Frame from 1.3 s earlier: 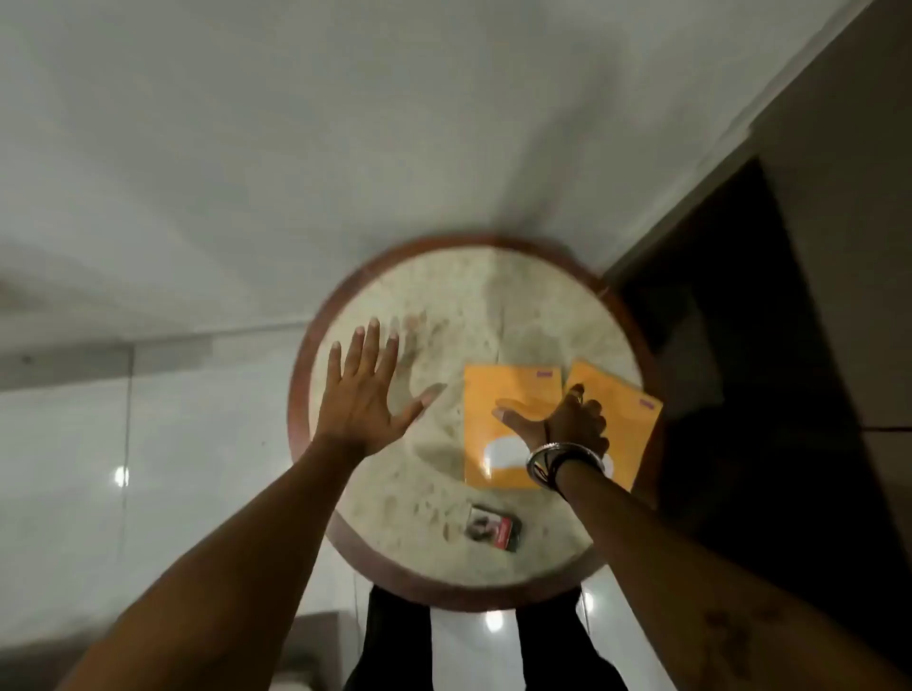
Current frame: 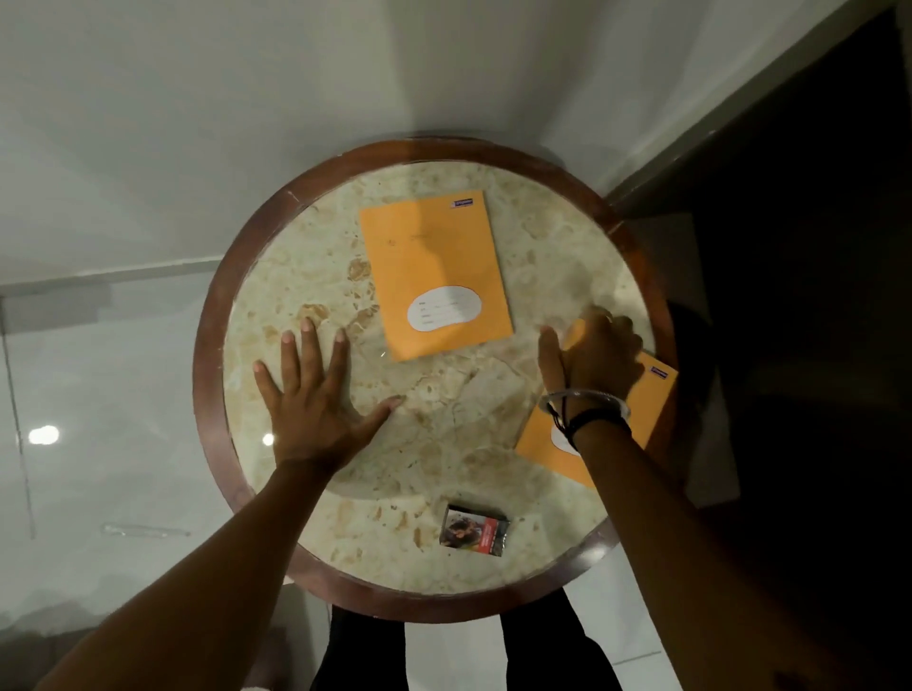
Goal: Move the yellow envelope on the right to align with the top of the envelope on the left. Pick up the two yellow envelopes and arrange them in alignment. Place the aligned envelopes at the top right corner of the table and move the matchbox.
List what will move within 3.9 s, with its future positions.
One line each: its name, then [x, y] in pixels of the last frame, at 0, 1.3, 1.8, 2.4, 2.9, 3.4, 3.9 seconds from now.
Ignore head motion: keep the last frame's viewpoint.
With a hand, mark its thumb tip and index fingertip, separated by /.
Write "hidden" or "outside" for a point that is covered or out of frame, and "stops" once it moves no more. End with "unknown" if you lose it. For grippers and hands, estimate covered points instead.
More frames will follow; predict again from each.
yellow envelope with white label: [598, 409] [435, 257] [459, 245] [520, 243] [538, 240] stops
small red and black matchbox: [473, 530] [473, 530] [473, 530] [473, 530] [473, 530] [467, 521] [400, 189]
left hand: [390, 397]/[332, 334] [401, 270]/[369, 274] [417, 229]/[408, 253] [481, 253]/[469, 265] [489, 256]/[437, 258] [393, 409]/[327, 346] [394, 409]/[329, 348]
right hand: [554, 338]/[604, 324] [452, 264]/[501, 241] [483, 252]/[513, 241] [537, 257]/[569, 229] [561, 264]/[599, 239] [462, 556]/[470, 503] [368, 206]/[414, 194]

